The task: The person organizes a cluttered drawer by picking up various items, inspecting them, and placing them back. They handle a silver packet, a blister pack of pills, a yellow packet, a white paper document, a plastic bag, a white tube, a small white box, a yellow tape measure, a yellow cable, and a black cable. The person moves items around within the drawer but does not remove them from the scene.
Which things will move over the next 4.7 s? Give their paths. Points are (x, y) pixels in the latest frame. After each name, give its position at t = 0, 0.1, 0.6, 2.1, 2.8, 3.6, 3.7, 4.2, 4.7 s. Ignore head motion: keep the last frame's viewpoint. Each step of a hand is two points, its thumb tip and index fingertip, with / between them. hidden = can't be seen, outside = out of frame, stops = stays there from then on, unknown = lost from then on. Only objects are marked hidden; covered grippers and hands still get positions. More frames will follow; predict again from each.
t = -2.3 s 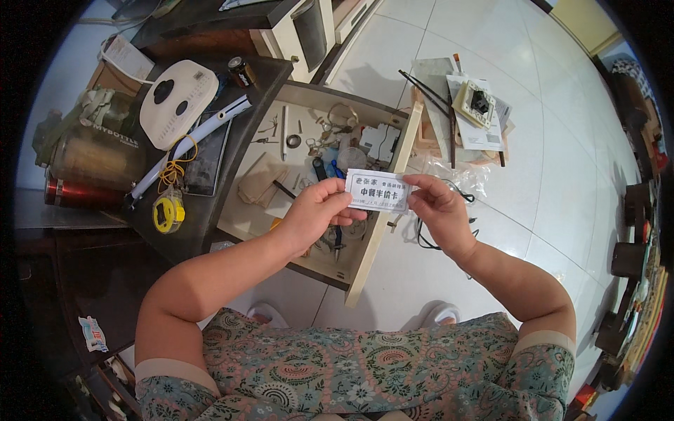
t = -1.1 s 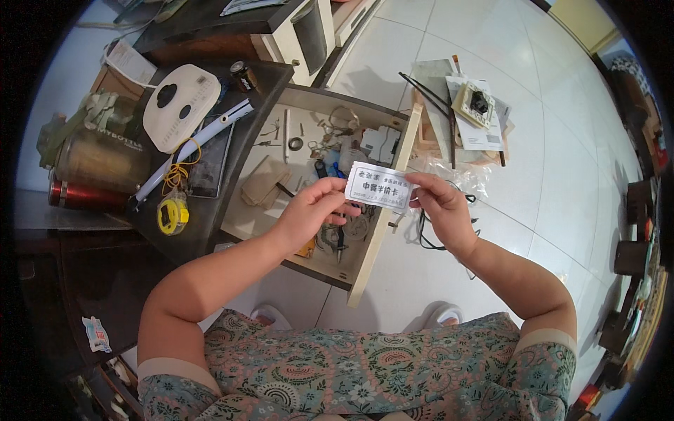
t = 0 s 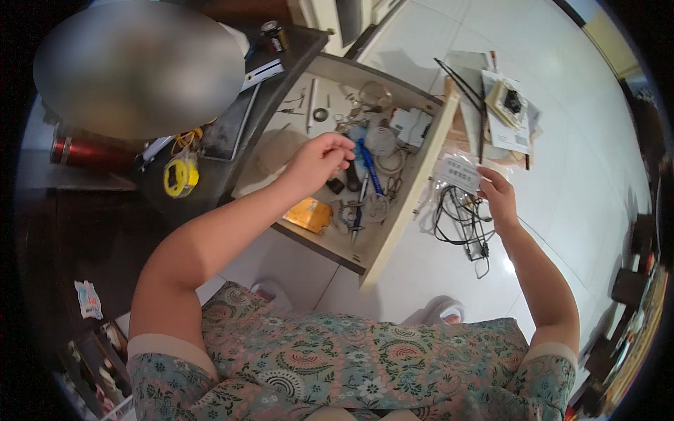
bright blue pen: (370, 166) (370, 166) (366, 155) hidden hidden (339, 162) stops
navy pen with silver tip: (359, 210) (359, 210) (348, 232) (343, 209) stops
black hand tool: (352, 177) (352, 177) (352, 177) (347, 139) (341, 143) (334, 148) stops
left hand: (345, 153)/(353, 148) (348, 174)/(354, 169) (364, 210)/(380, 195) (341, 190)/(349, 191) (354, 171)/(374, 154) (333, 218)/(332, 208) (332, 214)/(331, 205) (316, 210)/(328, 209) (357, 192)/(351, 179)
right hand: (482, 179)/(477, 169) (476, 186)/(474, 174) (483, 183)/(482, 164) (441, 205)/(413, 183) (439, 204)/(411, 182) (435, 206)/(410, 182) (436, 206)/(410, 182) (437, 204)/(409, 180) (423, 223)/(413, 188)

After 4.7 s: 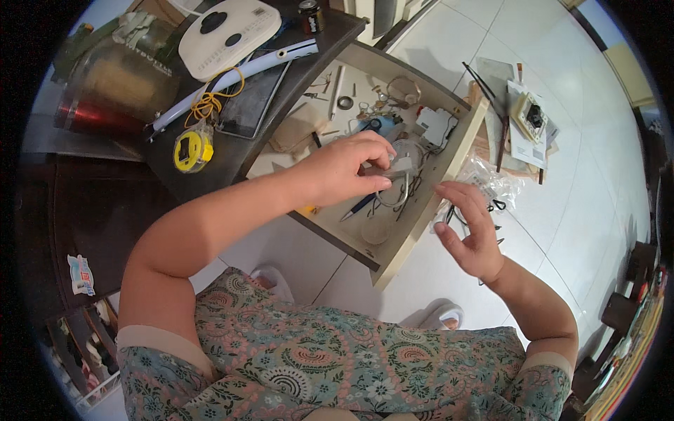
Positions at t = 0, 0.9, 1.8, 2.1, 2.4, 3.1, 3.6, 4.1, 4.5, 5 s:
silver metal lock fitting: (392, 175) (434, 185) (357, 89) (343, 92) (350, 92) stops
thin clear tape ring: (403, 92) (403, 92) (403, 92) (403, 92) (403, 92) (352, 58) (356, 62) stops
white tape roll: (409, 155) (409, 155) (409, 155) (409, 155) (409, 155) (409, 155) (412, 159) (413, 159) (403, 147) (388, 130)
left hand: (382, 185)/(377, 172) (398, 204)/(413, 135) (354, 101)/(351, 94) (349, 104)/(346, 94) (400, 127)/(406, 109) (357, 66)/(365, 64) (392, 171)/(412, 158) (404, 165)/(418, 138) (407, 174)/(420, 143) (390, 141)/(381, 103)
right hand: (443, 225)/(440, 189) (429, 198)/(421, 202) (429, 220)/(421, 209) (434, 211)/(427, 200) (430, 209)/(423, 200) (428, 214)/(423, 205) (431, 214)/(423, 202) stops

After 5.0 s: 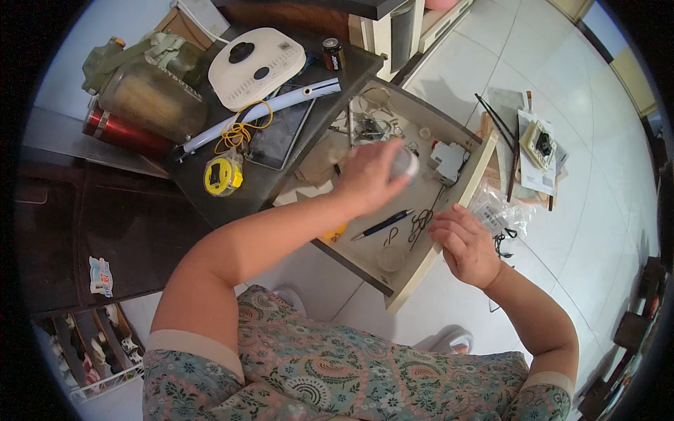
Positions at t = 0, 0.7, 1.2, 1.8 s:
white circuit breaker: (448, 162) (448, 162) (453, 164) (386, 129)
left hand: (406, 174)/(398, 138) (385, 157)/(383, 126) (447, 184)/(449, 147) (383, 143)/(378, 110)

